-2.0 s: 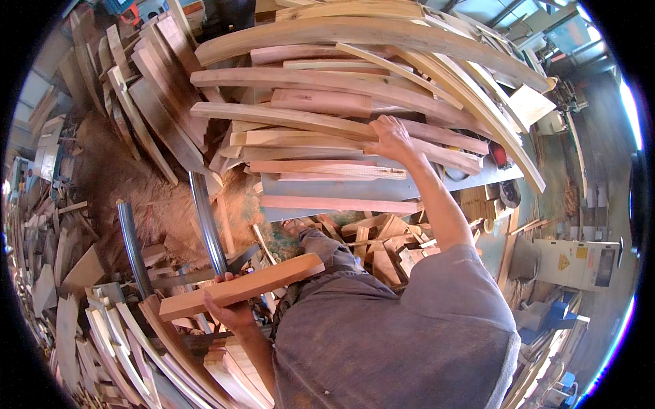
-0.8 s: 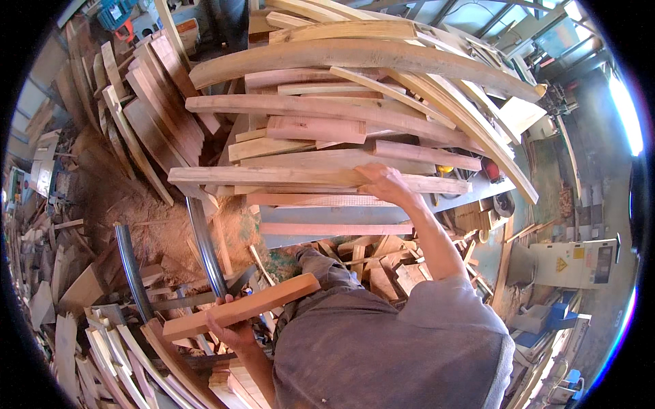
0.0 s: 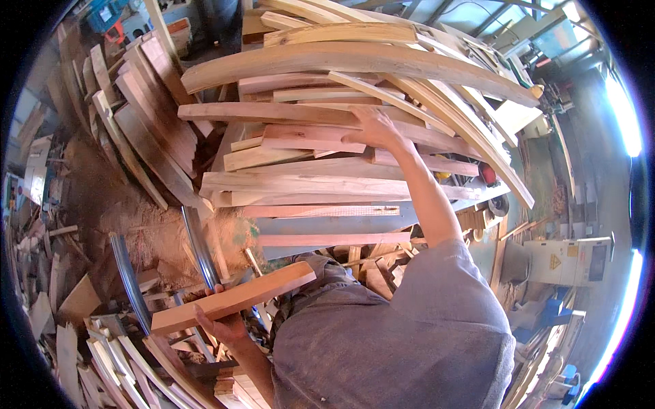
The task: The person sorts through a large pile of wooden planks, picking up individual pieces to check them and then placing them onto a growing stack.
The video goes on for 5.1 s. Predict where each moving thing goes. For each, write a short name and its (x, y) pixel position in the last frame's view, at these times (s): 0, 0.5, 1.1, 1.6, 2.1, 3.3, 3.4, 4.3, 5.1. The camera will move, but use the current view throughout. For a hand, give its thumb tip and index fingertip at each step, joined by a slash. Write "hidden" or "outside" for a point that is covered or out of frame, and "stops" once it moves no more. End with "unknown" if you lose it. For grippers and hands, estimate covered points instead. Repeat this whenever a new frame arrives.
bunch of short tan planks: (233, 298) (231, 300) (224, 270) (222, 271) (256, 271) (193, 368) (204, 383) outside (294, 404)
long reddish-brown plank: (322, 115) (315, 123) (299, 137) stops
short wide cream plank: (343, 105) (343, 105) (347, 103) (288, 85) (163, 270) (180, 395) outside outside hidden
slim pale yellow plank: (394, 99) (394, 99) (394, 99) (394, 99) (394, 99) outside outside outside (280, 396)
left hand: (195, 308)/(209, 292) (195, 313)/(207, 296) (182, 280)/(197, 263) (192, 282)/(200, 258) (212, 299)/(207, 274) (206, 346)/(191, 341) (213, 365)/(194, 361) outside/(264, 403) (292, 408)/(284, 394)
right hand: (347, 142)/(354, 108) (349, 160)/(349, 121) (350, 129)/(343, 103) (308, 115)/(298, 83) (199, 292)/(159, 254) (151, 376)/(133, 378) outside (292, 381)/(260, 395) (268, 391)/(266, 405)

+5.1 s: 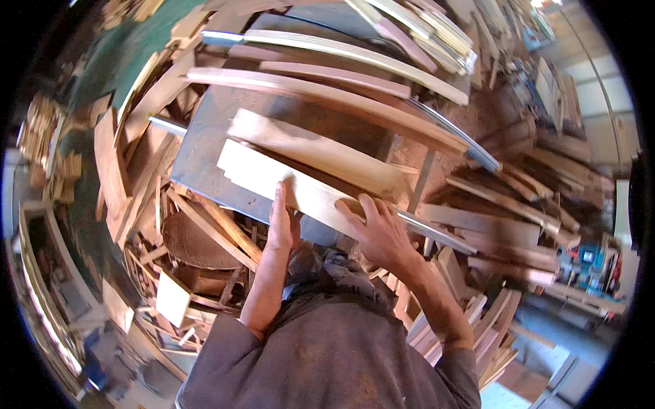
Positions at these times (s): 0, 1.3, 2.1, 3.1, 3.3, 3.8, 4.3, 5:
slim pale yellow plank: (305, 192) (292, 160) (292, 160) hidden hidden hidden hidden hidden
short light beige plank: hidden (437, 378) (448, 255) (303, 140) (331, 144) hidden hidden hidden
long thick rough-sawn beam: (469, 387) (469, 387) (469, 387) (469, 387) (469, 387) (469, 387) (469, 387) (455, 391)
left hand: (276, 186)/(287, 181) (395, 225)/(386, 220) (453, 288)/(453, 270) (284, 149)/(265, 126) (333, 125)/(315, 102) (450, 214)/(453, 198) (443, 296)/(455, 287) (444, 291)/(451, 286)
right hand: (363, 229)/(346, 203) (430, 376)/(441, 376) (452, 303)/(483, 276) (366, 176)/(369, 162) (412, 208)/(425, 197) (444, 373)/(443, 375) (449, 374)/(450, 375) (446, 406)/(443, 408)

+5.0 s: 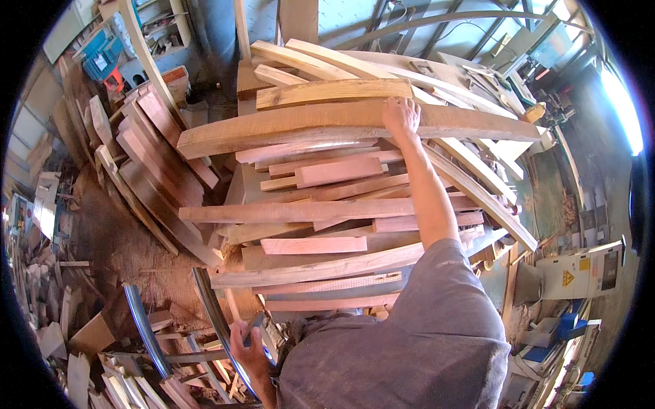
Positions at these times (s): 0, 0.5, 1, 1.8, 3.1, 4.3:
long thick rough-sawn beam: (360, 120) (372, 132) (354, 134) (354, 57) (317, 232) (317, 232)
knotty yellow plank: (335, 92) (335, 92) (335, 92) (335, 92) (274, 199) (263, 305)
left hand: (253, 332)/(243, 323) (264, 323)/(251, 314) (262, 327)/(250, 319) (253, 343)/(240, 337) (260, 302)/(248, 289) (230, 306)/(239, 295)
right hand: (389, 106)/(393, 102) (385, 152)/(391, 112) (381, 150)/(375, 112) (370, 77)/(365, 46) (283, 225)/(272, 186) (271, 316)/(247, 285)

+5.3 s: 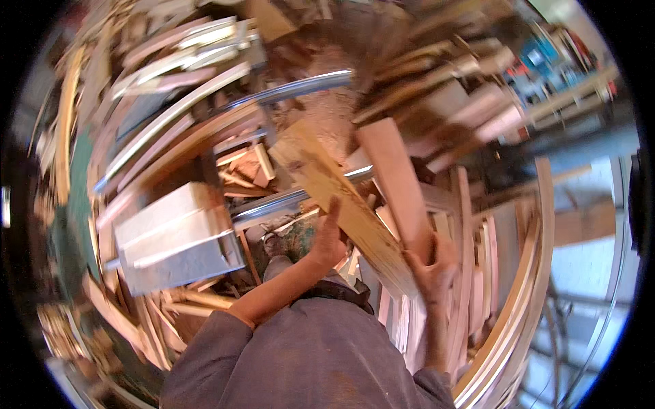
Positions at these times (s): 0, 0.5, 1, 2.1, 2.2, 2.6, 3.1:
knotty yellow plank: (343, 204) (179, 232) (157, 270) (192, 239) stops
short wide pink plank: (401, 194) (170, 254) (144, 257) (170, 230) stops
left hand: (336, 200)/(348, 197) (190, 252)/(199, 232) (164, 255)/(179, 250) (173, 230)/(147, 202) (194, 247)/(178, 207) (157, 239)/(152, 215) (171, 213)/(164, 199)
right hand: (409, 253)/(434, 236) (295, 275)/(289, 232) (205, 210)/(195, 189) (283, 244)/(290, 227) (294, 245)/(302, 228) (339, 277)/(347, 268) (292, 248)/(298, 231)

